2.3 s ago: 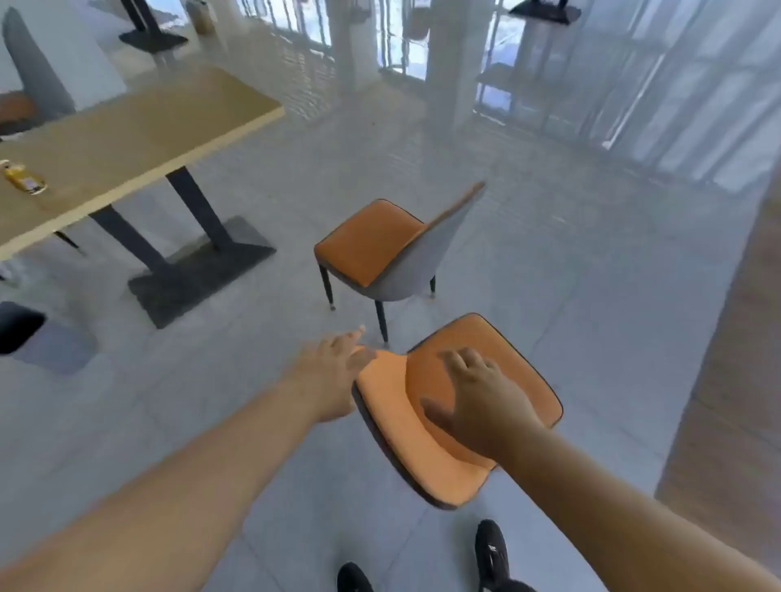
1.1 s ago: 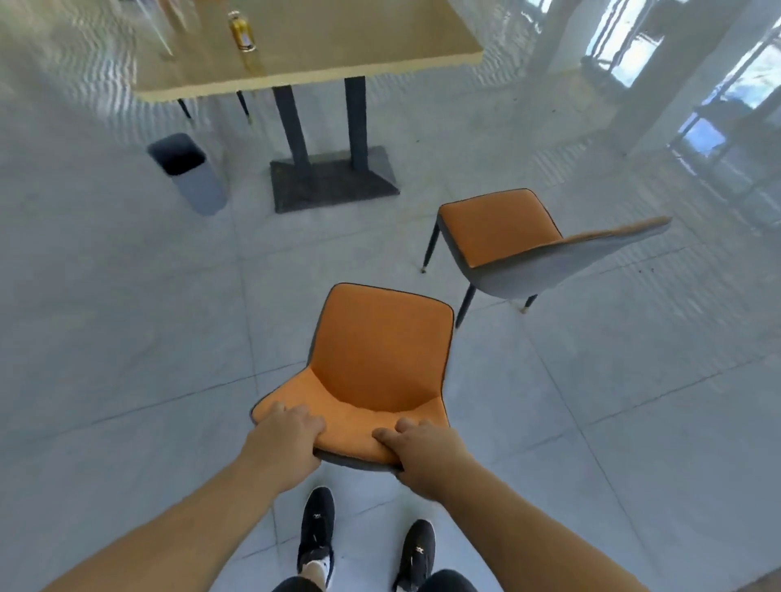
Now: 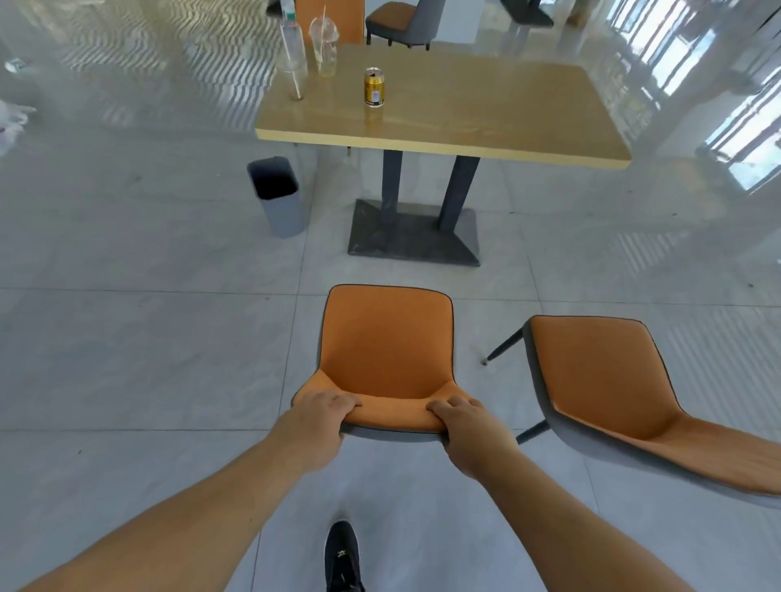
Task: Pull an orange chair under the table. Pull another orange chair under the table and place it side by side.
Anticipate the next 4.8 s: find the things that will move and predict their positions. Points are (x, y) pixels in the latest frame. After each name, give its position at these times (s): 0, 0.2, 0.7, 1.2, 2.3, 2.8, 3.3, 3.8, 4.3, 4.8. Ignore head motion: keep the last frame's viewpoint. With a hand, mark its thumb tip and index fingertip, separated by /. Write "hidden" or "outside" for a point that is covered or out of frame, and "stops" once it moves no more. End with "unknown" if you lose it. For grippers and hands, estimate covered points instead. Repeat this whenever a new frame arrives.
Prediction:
orange chair with grey back: (386, 363) (389, 323) (402, 243) (400, 215) (410, 239) stops
orange chair with grey back: (628, 403) (628, 403) (628, 403) (628, 403) (628, 403) (598, 395) (585, 402) (581, 399) (562, 367) (529, 318)
left hand: (343, 420)/(360, 393) (349, 365)/(365, 340) (369, 255)/(383, 239) (373, 213)/(386, 201) outside outside/(773, 473) outside/(764, 461) outside/(765, 474) (726, 429)/(707, 406) (649, 335)/(637, 313)
right hand: (441, 427)/(427, 408) (442, 372)/(429, 355) (447, 257)/(436, 248) (446, 215)/(440, 209) outside outside outside outside outside/(752, 402) (711, 330)/(679, 315)

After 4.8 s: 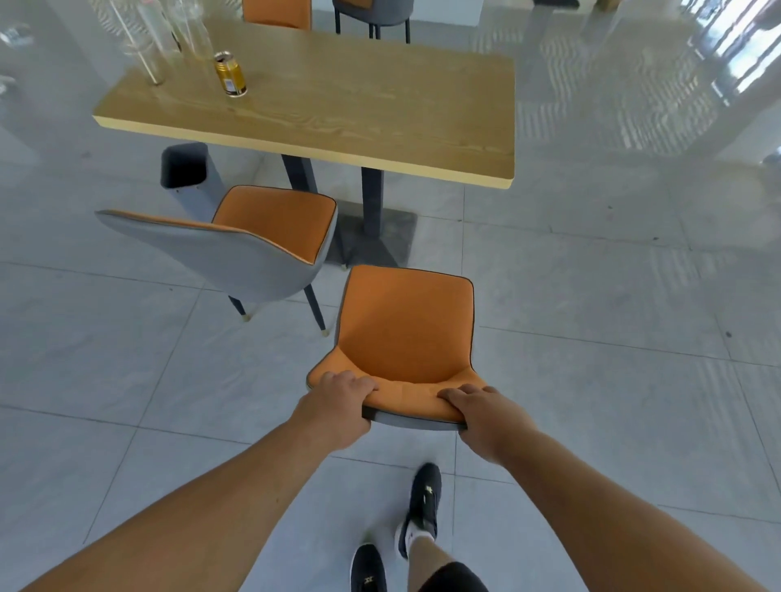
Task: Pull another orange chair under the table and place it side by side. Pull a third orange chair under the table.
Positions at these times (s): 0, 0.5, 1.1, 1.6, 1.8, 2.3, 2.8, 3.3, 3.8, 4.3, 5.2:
orange chair with grey back: (250, 244) (250, 244) (250, 244) (238, 229) (235, 225) (227, 220) (245, 162) stops
orange chair with grey back: (403, 348) (397, 296) (408, 290) (427, 289) (427, 287) (408, 286) (409, 265) stops
left hand: (368, 414)/(376, 382) (379, 294)/(384, 272) (371, 269)/(378, 252) (223, 246)/(235, 229) (222, 248)/(226, 239) (226, 246)/(230, 240) (274, 214)/(268, 207) (536, 48)/(520, 14) outside outside outside
right hand: (462, 418)/(438, 390) (454, 296)/(436, 279) (431, 279)/(430, 267) (360, 265)/(358, 257) (358, 264)/(357, 263) (316, 259)/(317, 260) (311, 216)/(333, 221) (578, 55)/(604, 55) outside outside outside

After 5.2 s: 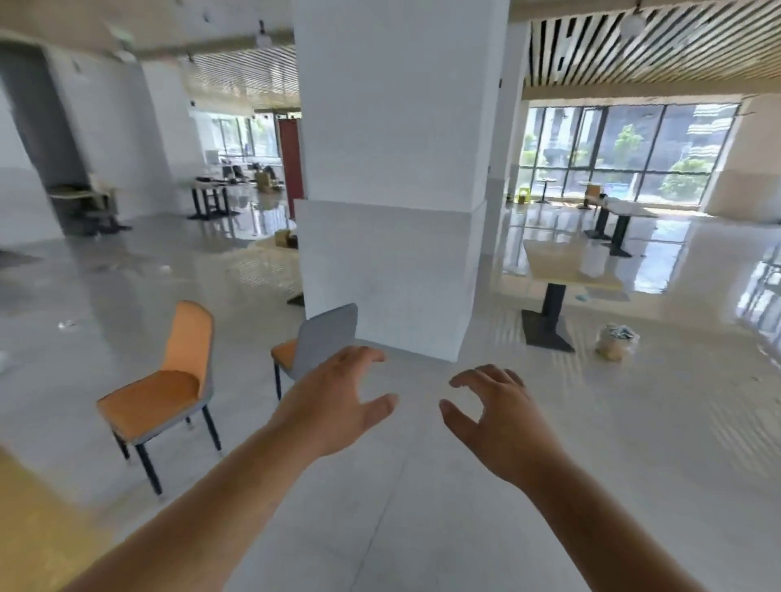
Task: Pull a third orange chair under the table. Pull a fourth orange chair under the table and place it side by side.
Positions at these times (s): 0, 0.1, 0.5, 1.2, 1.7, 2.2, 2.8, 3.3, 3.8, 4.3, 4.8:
orange chair with grey back: (315, 342) (315, 342) (315, 342) (315, 342) (315, 342) (315, 349) (291, 396) (277, 472) (227, 533) (197, 560) (188, 578)
left hand: (397, 396)/(382, 356) (367, 361)/(353, 330) (352, 299)/(338, 290) (348, 286)/(334, 283) (333, 311)/(320, 307) (320, 320)/(317, 321) (329, 348)/(328, 350) (329, 385)/(330, 387) (277, 410)/(276, 417) (252, 414)/(250, 430) (181, 333)/(159, 345)
right hand: (442, 402)/(449, 381) (399, 370)/(405, 349) (391, 291)/(394, 284) (376, 270)/(374, 268) (347, 297)/(342, 292) (344, 312)/(341, 310) (332, 329)/(326, 330) (308, 367)/(302, 373) (243, 394)/(241, 399) (225, 404)/(213, 411) (178, 325)/(157, 327)

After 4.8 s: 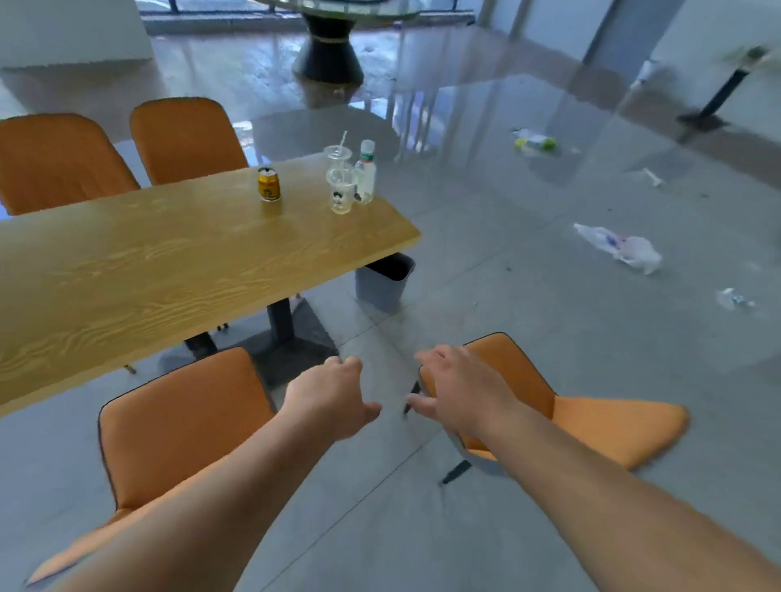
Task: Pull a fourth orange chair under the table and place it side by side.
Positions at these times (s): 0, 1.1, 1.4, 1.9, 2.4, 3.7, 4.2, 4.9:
orange chair with grey back: (171, 446) (171, 446) (171, 446) (171, 446) (171, 446) (197, 445) (200, 437) (262, 341)
orange chair with grey back: (549, 409) (528, 402) (538, 404) (529, 410) (444, 404) (367, 349) (359, 355) (388, 262)
left hand: (384, 400)/(359, 359) (682, 437)/(646, 414) (687, 465)/(645, 439) (636, 468)/(618, 458) (521, 466)/(508, 463) (282, 430)/(270, 418) (269, 431)/(270, 440) (336, 335)/(303, 333)
right hand: (407, 390)/(419, 352) (724, 420)/(705, 392) (718, 439)/(683, 404) (662, 441)/(638, 428) (549, 425)/(530, 416) (383, 385)/(377, 369) (378, 394)/(376, 391) (380, 312)/(380, 304)

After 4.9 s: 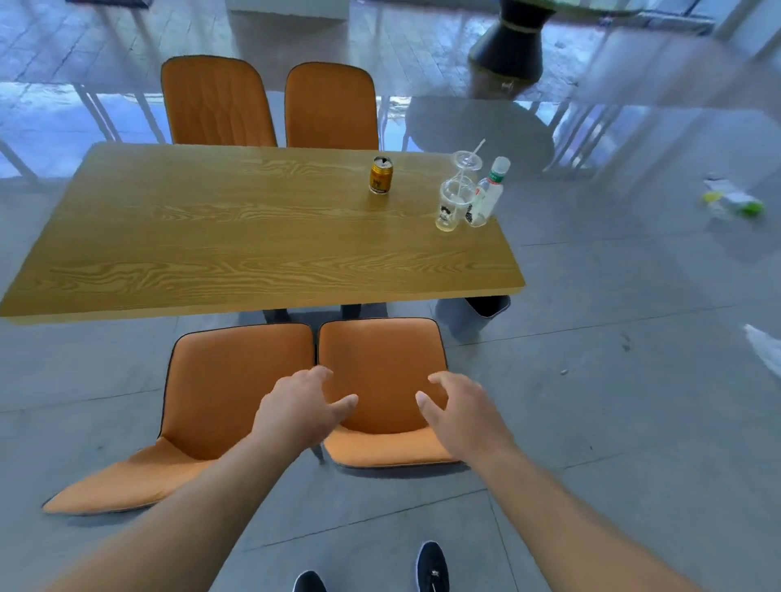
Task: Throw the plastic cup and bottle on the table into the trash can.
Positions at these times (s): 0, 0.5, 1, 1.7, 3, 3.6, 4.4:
clear plastic bottle with white cap: (487, 195) (487, 195) (487, 195) (487, 195) (487, 195) (519, 196) (574, 179)
clear plastic cup with straw: (465, 167) (465, 167) (465, 167) (465, 167) (465, 167) (482, 170) (560, 166)
left hand: (359, 393)/(330, 368) (627, 316)/(596, 269) outside/(754, 229) (685, 149)/(662, 136) (519, 172)/(493, 184) (520, 180)/(515, 190) (577, 164)/(569, 180)
right hand: (419, 390)/(428, 375) (694, 330)/(710, 295) outside (746, 153)/(739, 150) (526, 137)/(494, 122) (497, 171)/(468, 167) (562, 158)/(523, 152)

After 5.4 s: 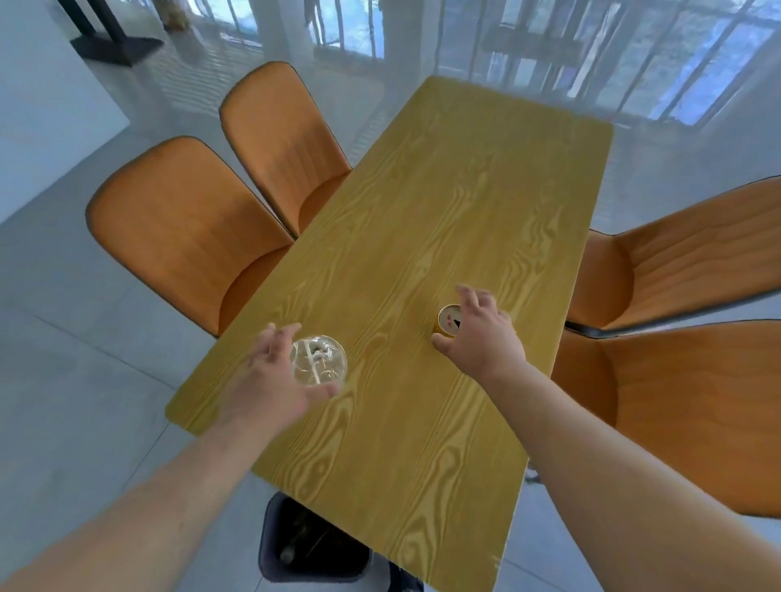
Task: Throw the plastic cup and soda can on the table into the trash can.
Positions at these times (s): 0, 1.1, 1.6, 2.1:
clear dome-lid plastic cup with straw: (317, 364) (163, 588) outside (262, 550)
gold soda can: (448, 325) outside outside (333, 558)
left hand: (345, 383)/(290, 320) outside/(125, 572) outside outside/(249, 530)
right hand: (434, 335)/(462, 284) outside outside (307, 581)/(336, 543)

